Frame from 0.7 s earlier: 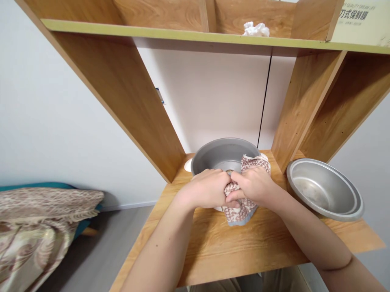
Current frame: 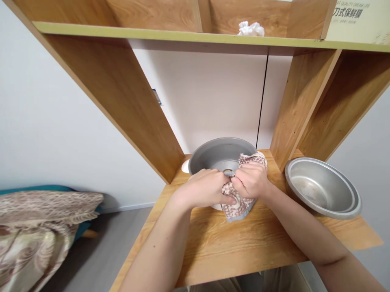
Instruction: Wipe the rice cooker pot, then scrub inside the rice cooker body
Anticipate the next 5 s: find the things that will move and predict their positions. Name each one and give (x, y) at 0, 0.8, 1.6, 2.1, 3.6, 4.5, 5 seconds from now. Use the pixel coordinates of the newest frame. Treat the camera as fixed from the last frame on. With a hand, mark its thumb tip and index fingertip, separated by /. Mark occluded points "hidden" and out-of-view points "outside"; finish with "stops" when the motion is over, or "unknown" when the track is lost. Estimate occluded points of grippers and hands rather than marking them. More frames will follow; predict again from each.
left hand: (235, 203)/(220, 198) (237, 203)/(222, 195) (227, 203)/(214, 200) (230, 209)/(222, 200) stops
right hand: (232, 177)/(240, 183) (235, 173)/(240, 183) (215, 192)/(231, 191) (217, 203)/(234, 185) (223, 200)/(238, 188) (220, 184)/(229, 191) (223, 184)/(233, 190)

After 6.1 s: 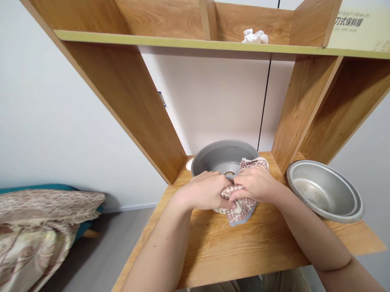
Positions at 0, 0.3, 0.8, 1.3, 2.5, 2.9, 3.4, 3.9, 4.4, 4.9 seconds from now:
right hand: (225, 202)/(241, 188) (222, 198)/(236, 184) (218, 198)/(232, 184) (218, 197)/(232, 184) (219, 198)/(234, 184) (221, 199)/(235, 184) (226, 198)/(240, 184) stops

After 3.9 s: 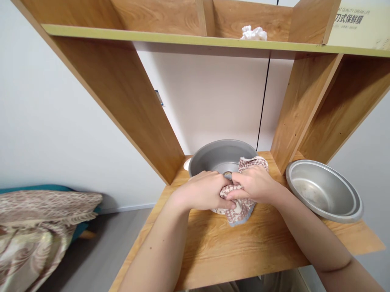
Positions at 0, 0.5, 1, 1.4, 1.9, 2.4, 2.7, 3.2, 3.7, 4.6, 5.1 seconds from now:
left hand: (233, 208)/(226, 201) (233, 207)/(226, 200) (233, 207)/(227, 200) (234, 208)/(227, 200) (233, 205)/(220, 201) (230, 205)/(217, 199) (229, 204)/(217, 203) (235, 205)/(223, 201) (230, 205)/(215, 200) (235, 210)/(223, 200) (235, 211)/(221, 202)
right hand: (223, 199)/(237, 184) (223, 198)/(237, 184) (223, 197)/(237, 183) (223, 199)/(237, 185) (217, 191)/(229, 186) (218, 187)/(229, 188) (223, 187)/(233, 190) (228, 182)/(238, 187) (225, 183)/(233, 191) (224, 211)/(239, 185) (221, 209)/(236, 189)

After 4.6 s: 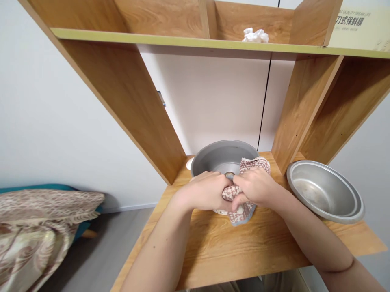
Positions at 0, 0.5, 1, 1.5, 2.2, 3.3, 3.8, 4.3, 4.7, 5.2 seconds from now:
right hand: (226, 210)/(241, 185) (222, 209)/(237, 189) (234, 203)/(243, 192) (228, 200)/(236, 192) (232, 203)/(244, 189) (237, 203)/(248, 188) (228, 201)/(237, 192) (229, 204)/(242, 191) (231, 204)/(243, 190) (231, 193)/(235, 193)

